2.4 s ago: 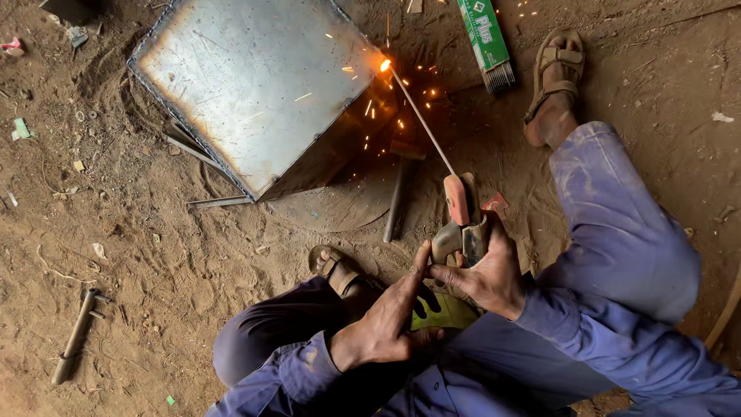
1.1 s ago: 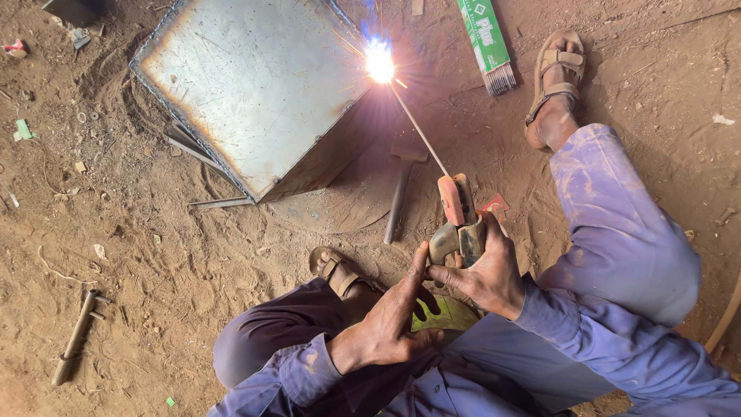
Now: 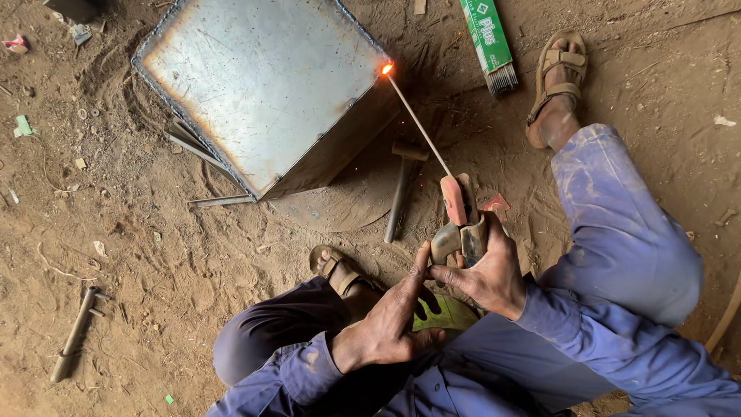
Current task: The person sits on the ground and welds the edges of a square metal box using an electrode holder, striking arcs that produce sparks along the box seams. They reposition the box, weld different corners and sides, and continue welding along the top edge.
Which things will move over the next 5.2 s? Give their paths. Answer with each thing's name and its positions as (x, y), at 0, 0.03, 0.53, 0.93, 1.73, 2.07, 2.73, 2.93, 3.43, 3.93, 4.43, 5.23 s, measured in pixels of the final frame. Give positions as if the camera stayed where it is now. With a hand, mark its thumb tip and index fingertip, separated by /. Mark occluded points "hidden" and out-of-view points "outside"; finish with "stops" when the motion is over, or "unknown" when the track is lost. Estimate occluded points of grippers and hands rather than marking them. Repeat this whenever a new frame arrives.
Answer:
right hand: (432, 270)/(458, 232) (433, 270)/(458, 232) (431, 269)/(454, 228) (430, 270)/(456, 228) (432, 270)/(455, 231) (431, 270)/(452, 230) (430, 270)/(452, 224) (428, 270)/(456, 228) (425, 274)/(438, 251) (430, 269)/(453, 227) stops

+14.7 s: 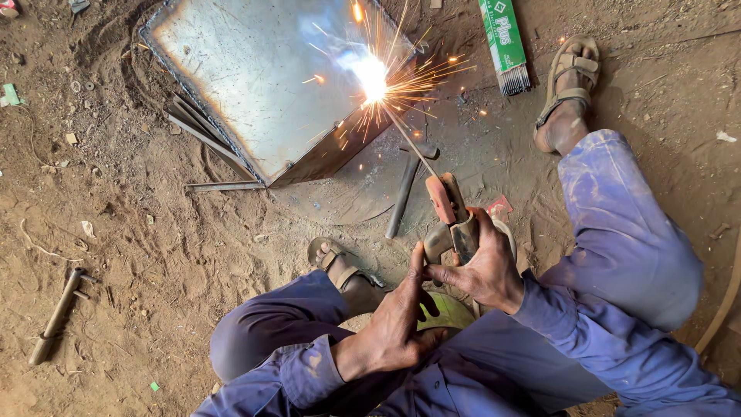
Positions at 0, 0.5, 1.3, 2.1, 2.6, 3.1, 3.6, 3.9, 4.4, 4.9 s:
right hand: (425, 271)/(454, 222) (428, 273)/(444, 219) (426, 270)/(450, 222) (423, 272)/(450, 223) (423, 272)/(446, 221) (423, 269)/(445, 217) (421, 269)/(442, 221) (421, 271)/(445, 217) (422, 270)/(441, 217) (420, 271)/(439, 217)

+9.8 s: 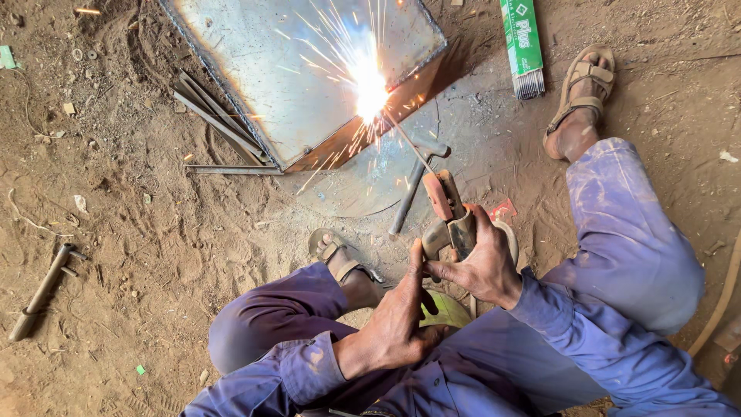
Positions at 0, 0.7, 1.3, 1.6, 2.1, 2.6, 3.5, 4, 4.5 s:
right hand: (423, 268)/(453, 215) (426, 267)/(445, 214) (422, 265)/(447, 219) (422, 266)/(448, 222) (420, 266)/(452, 206) (416, 272)/(423, 221) (418, 266)/(441, 220) (417, 266)/(442, 216) (414, 267)/(441, 212)

